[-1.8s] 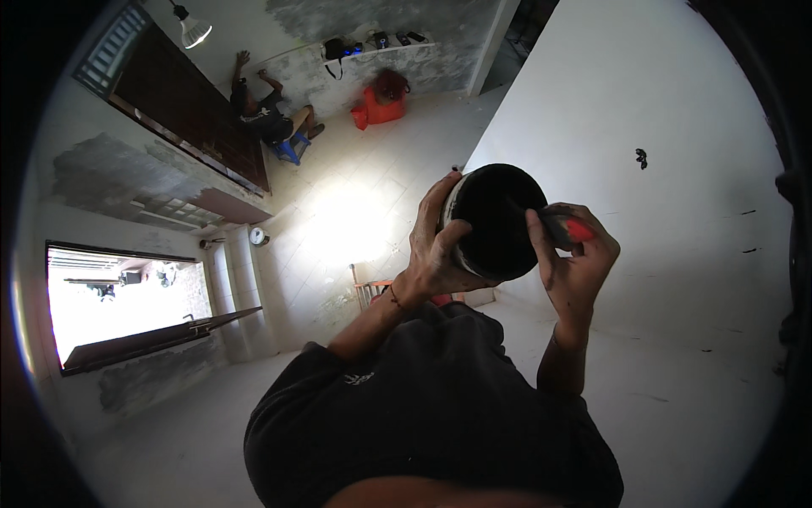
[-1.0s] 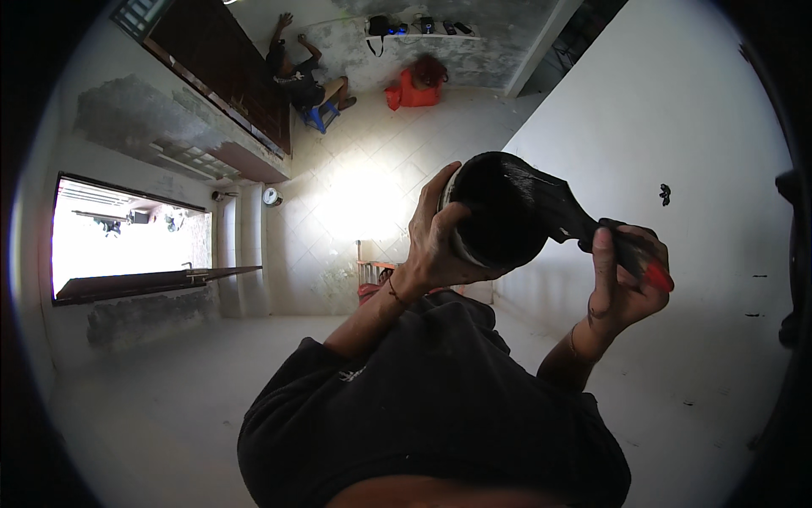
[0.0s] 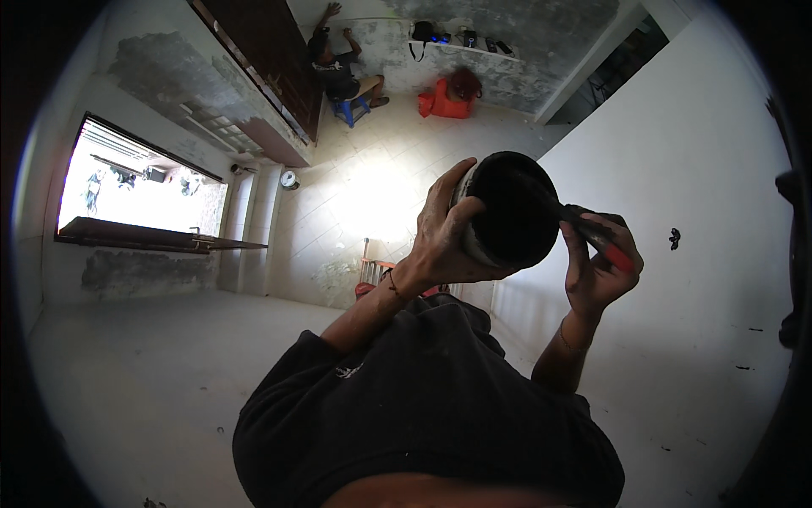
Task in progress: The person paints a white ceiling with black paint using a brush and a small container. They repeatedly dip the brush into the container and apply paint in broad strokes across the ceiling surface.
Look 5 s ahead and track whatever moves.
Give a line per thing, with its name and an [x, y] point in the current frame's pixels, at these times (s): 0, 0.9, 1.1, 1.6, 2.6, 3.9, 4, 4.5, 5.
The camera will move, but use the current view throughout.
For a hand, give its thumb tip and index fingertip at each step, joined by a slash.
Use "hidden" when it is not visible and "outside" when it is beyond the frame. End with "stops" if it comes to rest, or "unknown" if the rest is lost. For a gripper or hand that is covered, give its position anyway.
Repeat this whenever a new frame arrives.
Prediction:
small round paint container: [506, 211] [506, 204] [510, 216] [508, 232] [507, 217] [551, 265] [549, 269] [544, 271] [540, 273]
paintbrush with red-tipped handle: [574, 221] [552, 230] [556, 240] [560, 261] [606, 227] hidden hidden hidden hidden
left hand: [515, 261]/[490, 199] [510, 252]/[490, 188] [504, 266]/[497, 193] [489, 281]/[508, 212] [493, 268]/[497, 189] [518, 304]/[550, 229] [516, 307]/[550, 231] [508, 311]/[541, 233] [505, 311]/[540, 236]
right hand: [565, 220]/[587, 214] [547, 252]/[549, 244] [561, 273]/[560, 272] [566, 286]/[562, 271] [638, 210]/[641, 218] unknown

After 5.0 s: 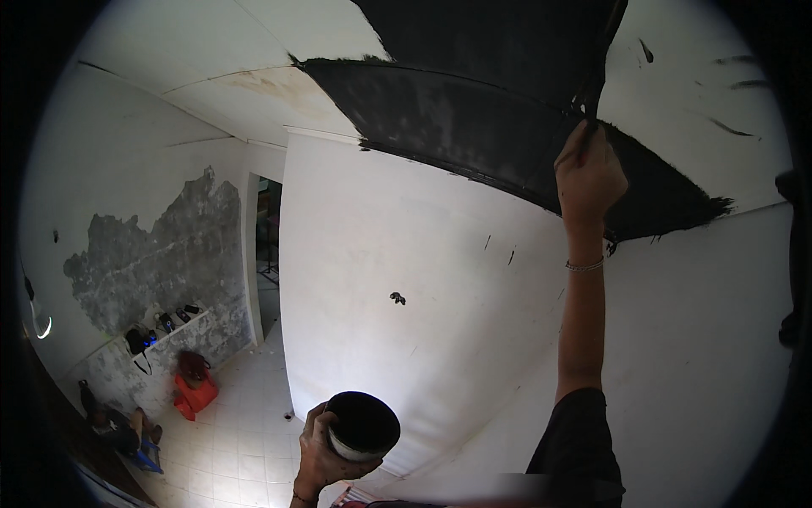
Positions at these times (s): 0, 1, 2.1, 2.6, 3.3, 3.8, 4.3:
small round paint container: [362, 425] [363, 429] [350, 439] stops
paintbrush with red-tipped handle: [593, 95] [586, 125] [566, 96] [552, 135] [601, 52] [593, 54] [573, 91]
left hand: [379, 457]/[337, 414] [379, 461]/[339, 416] [367, 471]/[324, 428] [367, 472]/[324, 429] [370, 473]/[326, 430] [367, 473]/[316, 426] [364, 476]/[316, 429]
right hand: [581, 122]/[587, 131] [574, 148]/[579, 160] [545, 109]/[555, 124] [529, 153]/[544, 155] [574, 66]/[580, 90] [560, 70]/[579, 79] [548, 109]/[553, 128]

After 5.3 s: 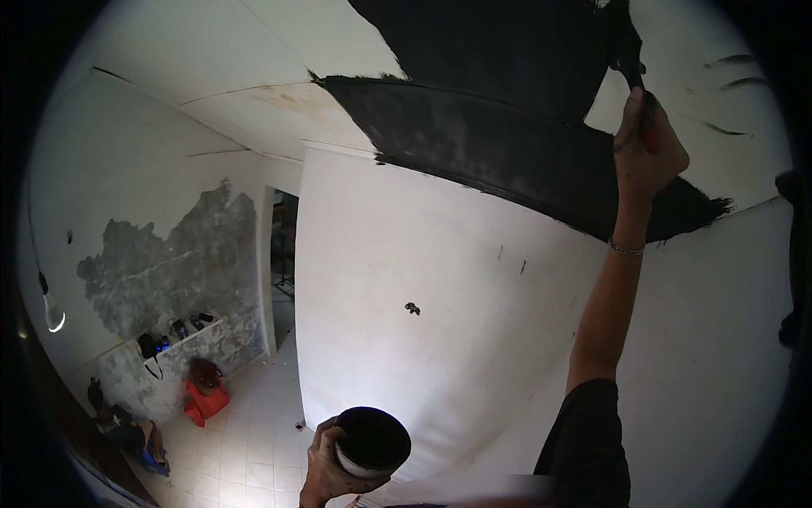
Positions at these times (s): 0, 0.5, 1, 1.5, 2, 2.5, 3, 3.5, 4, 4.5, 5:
small round paint container: [373, 442] [374, 446] [377, 445] [369, 443] [369, 442] [364, 441] [369, 446] [362, 443] [357, 444] [357, 427] [363, 426]
paintbrush with red-tipped handle: [633, 74] [606, 119] [632, 57] [638, 8] [579, 124] [592, 98] outside [618, 48] [567, 177] [431, 388] [393, 407]
left hand: [388, 476]/[346, 429] [385, 477]/[346, 435] [390, 479]/[349, 431] [384, 479]/[343, 431] [382, 478]/[342, 428] [377, 475]/[337, 429] [382, 482]/[340, 435] [379, 480]/[333, 434] [375, 479]/[327, 434] [382, 457]/[332, 425] [390, 458]/[343, 430]
right hand: [633, 88]/[635, 98] [610, 124]/[618, 150] [633, 58]/[637, 82] [633, 8]/[647, 30] [566, 141]/[573, 160] [582, 110]/[587, 138] outside [603, 61]/[613, 84] [575, 188]/[578, 204] [461, 375]/[461, 385] [382, 405]/[397, 410]

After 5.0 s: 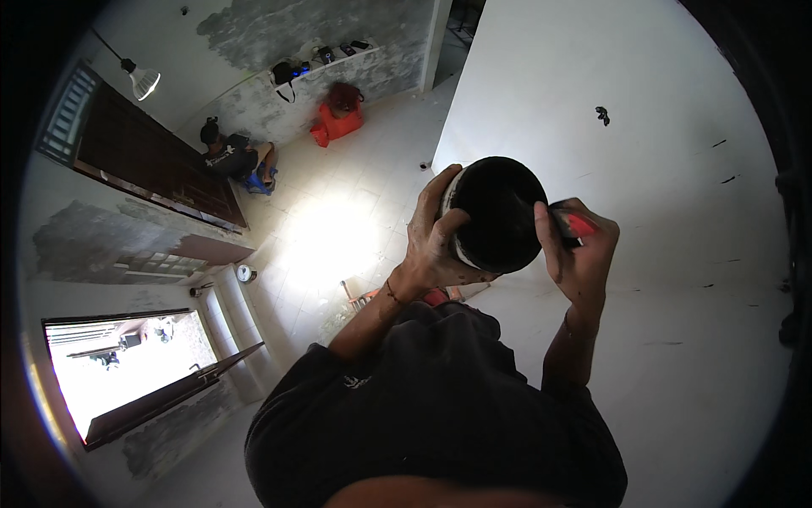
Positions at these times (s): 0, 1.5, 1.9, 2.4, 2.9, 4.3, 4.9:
small round paint container: [496, 216] [491, 217] [492, 223] [480, 197] [495, 188] [513, 203] [509, 212]
paintbrush with red-tipped handle: [551, 218] [553, 206] [534, 200] [584, 180] [614, 167] hidden hidden
left hand: [500, 270]/[471, 210] [499, 269]/[465, 210] [498, 276]/[468, 218] [502, 251]/[453, 186] [507, 243]/[460, 177] [520, 252]/[481, 180] [513, 261]/[477, 187]
right hand: [539, 207]/[552, 225] [537, 193]/[552, 220] [513, 187]/[540, 215] [636, 179]/[623, 185] [649, 196]/[635, 185] unknown

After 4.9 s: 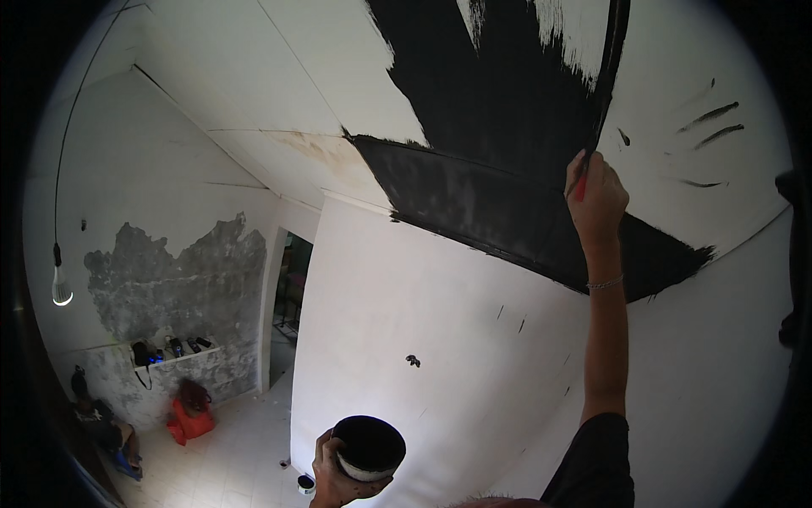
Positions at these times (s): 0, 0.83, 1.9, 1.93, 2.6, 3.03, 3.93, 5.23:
small round paint container: [369, 448] [364, 450] [355, 457] [355, 457] [349, 459] [357, 458] [350, 458] [350, 450]
paintbrush with red-tipped handle: [590, 146] [612, 40] [586, 166] [589, 162] [603, 107] [647, 93] [577, 169] outside
left hand: [389, 477]/[342, 441] [386, 482]/[338, 439] [374, 487]/[328, 447] [374, 487]/[328, 448] [370, 489]/[323, 449] [377, 487]/[330, 447] [369, 487]/[321, 445] [375, 479]/[323, 435]
right hand: [577, 152]/[587, 167] [584, 54]/[600, 72] [573, 174]/[579, 189] [577, 174]/[582, 189] [592, 115]/[601, 127] [646, 99]/[648, 107] [565, 181]/[570, 195] unknown

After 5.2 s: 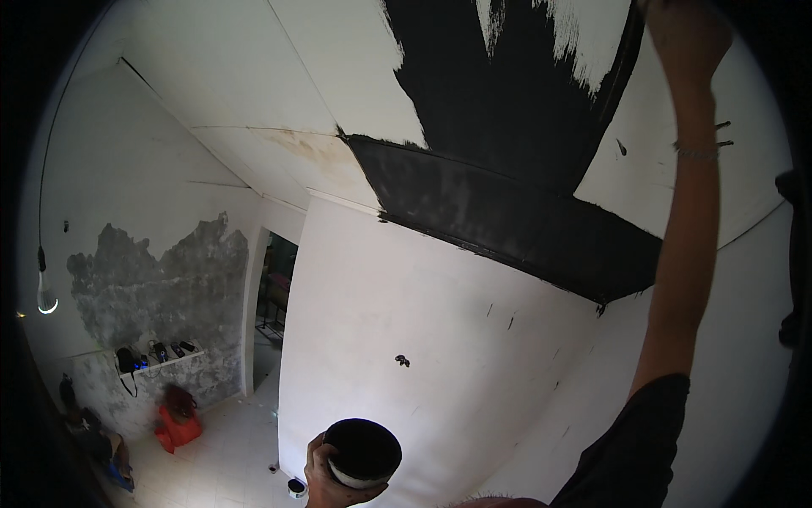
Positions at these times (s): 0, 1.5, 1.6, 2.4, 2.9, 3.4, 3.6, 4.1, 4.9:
small round paint container: [362, 453] [349, 464] stops
paintbrush with red-tipped handle: [642, 5] [596, 201] [618, 174] [597, 80] [584, 144] [584, 133] [589, 134] [620, 136] [609, 170]
left hand: [388, 481]/[334, 441] [373, 494]/[320, 456] [374, 492]/[322, 455] [384, 496]/[328, 451] [379, 497]/[327, 452] [374, 500]/[326, 457] [373, 501]/[327, 457] [381, 498]/[329, 454] [375, 498]/[326, 457]
right hand: outside/[673, 2] [592, 210]/[597, 214] [608, 189]/[617, 194] [575, 78]/[587, 91] [563, 154]/[572, 162] [557, 152]/[570, 155] [568, 149]/[575, 158] [630, 125]/[626, 144] [616, 173]/[615, 179]

